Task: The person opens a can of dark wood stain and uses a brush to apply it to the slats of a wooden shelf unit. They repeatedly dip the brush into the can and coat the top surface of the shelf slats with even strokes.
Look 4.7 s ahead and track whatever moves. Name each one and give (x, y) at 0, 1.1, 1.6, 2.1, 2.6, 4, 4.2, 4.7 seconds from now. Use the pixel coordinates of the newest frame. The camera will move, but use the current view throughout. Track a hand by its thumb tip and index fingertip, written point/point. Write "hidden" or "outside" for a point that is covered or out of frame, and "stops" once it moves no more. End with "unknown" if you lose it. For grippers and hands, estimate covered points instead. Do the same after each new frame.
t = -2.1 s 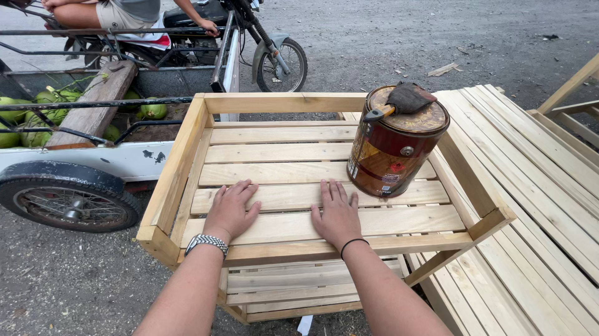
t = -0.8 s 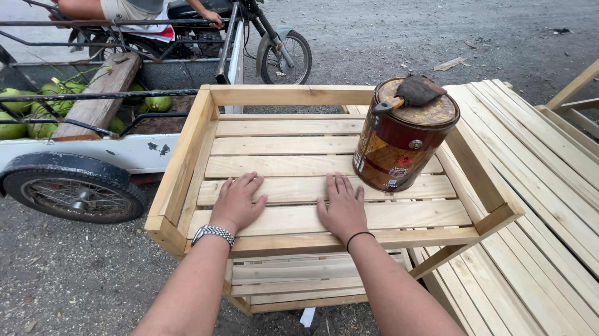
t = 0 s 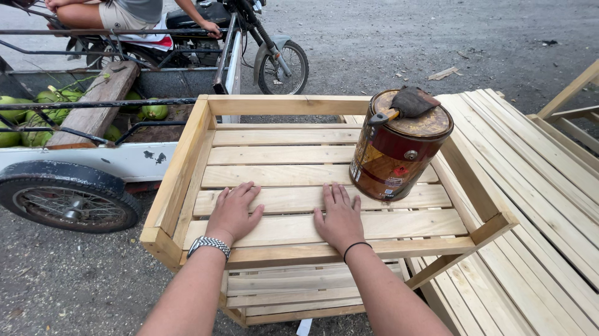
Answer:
brown wood stain can: (398, 151) (398, 151) (398, 151) (398, 151) (385, 161) stops
cloth-wrapped brush with yellow handle: (404, 105) (404, 105) (401, 109) (398, 80) (377, 82) (353, 95) (362, 87) (369, 84)
left hand: (262, 205)/(258, 187) (356, 148)/(352, 123) (387, 128)/(376, 116) (382, 108)/(374, 106) (375, 117)/(362, 109) (373, 134)/(361, 115) (375, 129)/(366, 113) (377, 128)/(367, 110)
right hand: (318, 209)/(328, 184) (422, 138)/(421, 132) (426, 142)/(426, 141) (436, 146)/(428, 136) (403, 150)/(406, 133) (402, 142)/(387, 130) (403, 142)/(388, 124) (397, 141)/(407, 138)

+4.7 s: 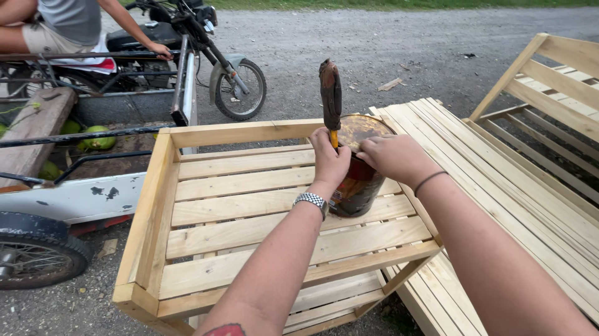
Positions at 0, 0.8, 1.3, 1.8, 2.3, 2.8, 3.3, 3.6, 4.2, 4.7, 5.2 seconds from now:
round metal can lid: (361, 133) (363, 133) (363, 132) (370, 136) (368, 128) (389, 106) (442, 186) (423, 219) (493, 307) (471, 305) (462, 311)
cloth-wrapped brush with yellow handle: (331, 105) (338, 104) (338, 104) (342, 104) (339, 102) (328, 108) (311, 134) (339, 171) (453, 268) stops
left hand: (342, 145)/(331, 128) (342, 143)/(330, 127) (343, 144)/(330, 124) (350, 146)/(335, 124) (345, 145)/(331, 121) (337, 150)/(331, 129) (320, 173)/(317, 160) (344, 215)/(349, 202) (422, 289)/(431, 292) (432, 292)/(439, 294) (436, 290)/(437, 292)
right hand: (362, 157)/(371, 152) (367, 152)/(365, 141) (371, 149)/(368, 141) (376, 131)/(381, 136) (370, 141)/(370, 125) (411, 97)/(413, 102) (498, 193)/(474, 188) (472, 231)/(456, 219) outside/(530, 324) (483, 320)/(475, 330) (464, 281)/(442, 290)

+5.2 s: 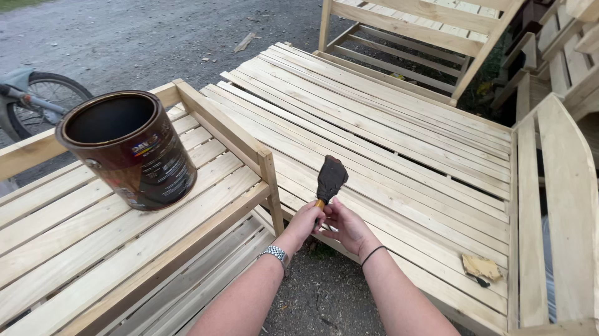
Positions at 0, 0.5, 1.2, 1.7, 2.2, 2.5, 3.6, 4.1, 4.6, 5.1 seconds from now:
brown wood stain can: (131, 151) (131, 151) (167, 150) (178, 153) (191, 192) (250, 252) outside outside outside outside
cloth-wrapped brush with yellow handle: (328, 185) (314, 135) (242, 99) (280, 112) (301, 118) (327, 133) hidden hidden hidden hidden
left hand: (322, 213)/(326, 214) (266, 175)/(270, 175) (165, 130)/(168, 138) (183, 174)/(156, 143) (201, 210)/(168, 172) (245, 247)/(225, 205) (201, 332)/(171, 294) outside/(166, 311) outside/(160, 316) outside/(154, 302)
right hand: (335, 195)/(324, 211) (306, 159)/(307, 158) (228, 126)/(234, 114) (262, 138)/(267, 129) (283, 151)/(286, 141) (320, 168)/(320, 165) (238, 302)/(240, 302) (224, 296)/(226, 297) (209, 306)/(211, 308) (208, 294)/(204, 294)

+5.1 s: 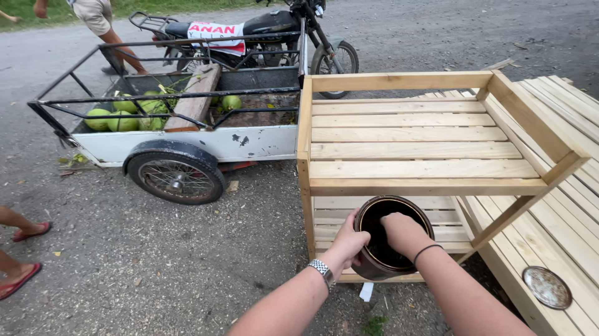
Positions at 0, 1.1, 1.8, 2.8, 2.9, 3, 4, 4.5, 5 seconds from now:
brown wood stain can: (391, 239) (393, 235) (387, 233) (379, 236) (376, 236) (377, 235) (369, 235) (361, 241) (357, 237)
cloth-wrapped brush with yellow handle: hidden hidden hidden (382, 237) (388, 230) (396, 223) (375, 224) (356, 215) (351, 210)
left hand: (366, 240)/(358, 208) (371, 235)/(366, 204) (363, 232)/(360, 203) (359, 237)/(351, 209) (354, 236)/(345, 209) (354, 236)/(345, 210) (348, 239)/(338, 213) (343, 241)/(333, 214) (340, 238)/(322, 214)
right hand: (391, 231)/(385, 229) (386, 234)/(379, 232) (386, 226)/(381, 226) (396, 241)/(391, 235) (411, 227)/(405, 224) (421, 221)/(415, 219) (396, 235)/(387, 228) (381, 230)/(364, 223) (376, 215)/(359, 212)

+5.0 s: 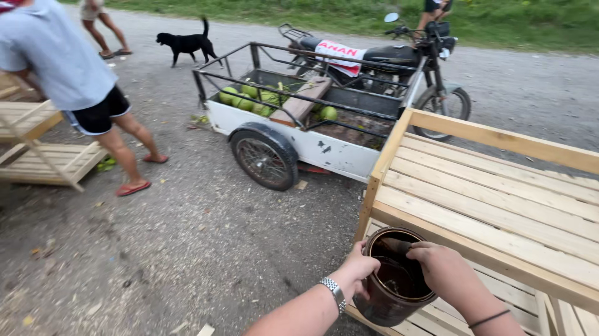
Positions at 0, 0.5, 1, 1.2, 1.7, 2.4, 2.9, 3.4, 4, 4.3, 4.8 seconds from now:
brown wood stain can: (395, 277) (407, 285) (433, 278) (437, 277) (428, 265) (414, 278) (424, 294) (417, 293) (400, 294) stops
cloth-wrapped brush with yellow handle: (399, 246) (409, 258) (422, 282) (423, 289) hidden hidden (419, 277) (427, 274) (439, 264) stops
left hand: (377, 270)/(368, 241) (389, 282)/(371, 251) (410, 289)/(393, 255) (415, 291)/(395, 257) (414, 292)/(394, 258) (393, 290)/(379, 258) (406, 297)/(394, 264) (397, 288)/(386, 259) (381, 281)/(367, 260) (379, 279)/(363, 255) (377, 284)/(361, 257)
right hand: (424, 262)/(406, 252) (438, 273)/(421, 266) (433, 280)/(424, 280) (432, 295)/(419, 294) (422, 284)/(410, 279) (419, 279)/(413, 272) (436, 269)/(425, 266) (459, 274)/(445, 271) (489, 268)/(473, 266) (496, 261)/(479, 257) (493, 265)/(477, 261)

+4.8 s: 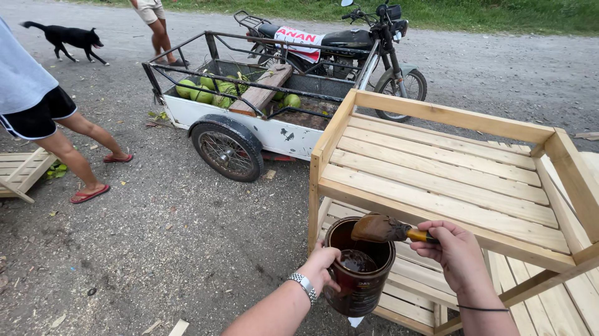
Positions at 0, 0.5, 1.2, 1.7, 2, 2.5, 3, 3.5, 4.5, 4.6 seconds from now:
brown wood stain can: (358, 267) (362, 261) (369, 259) (365, 264) (357, 255) (347, 245) (338, 241) (339, 244) (337, 257) (338, 258)
cloth-wrapped brush with yellow handle: (391, 231) (367, 257) (373, 237) (369, 238) (375, 239) (377, 220) (344, 220) (353, 208) (359, 182) (357, 182)
left hand: (340, 259)/(326, 237) (340, 258)/(335, 230) (348, 257)/(342, 232) (348, 259)/(340, 234) (335, 250)/(330, 229) (327, 238)/(319, 218) (320, 236)/(310, 217) (321, 240)/(308, 222) (316, 252)/(309, 231) (318, 252)/(309, 231)
right hand: (435, 229)/(422, 227) (388, 268)/(378, 263) (393, 261)/(380, 248) (397, 236)/(391, 234) (412, 234)/(407, 233) (416, 211)/(408, 215) (358, 218)/(356, 213) (364, 196)/(363, 196) (390, 172)/(388, 175) (387, 172)/(385, 175)

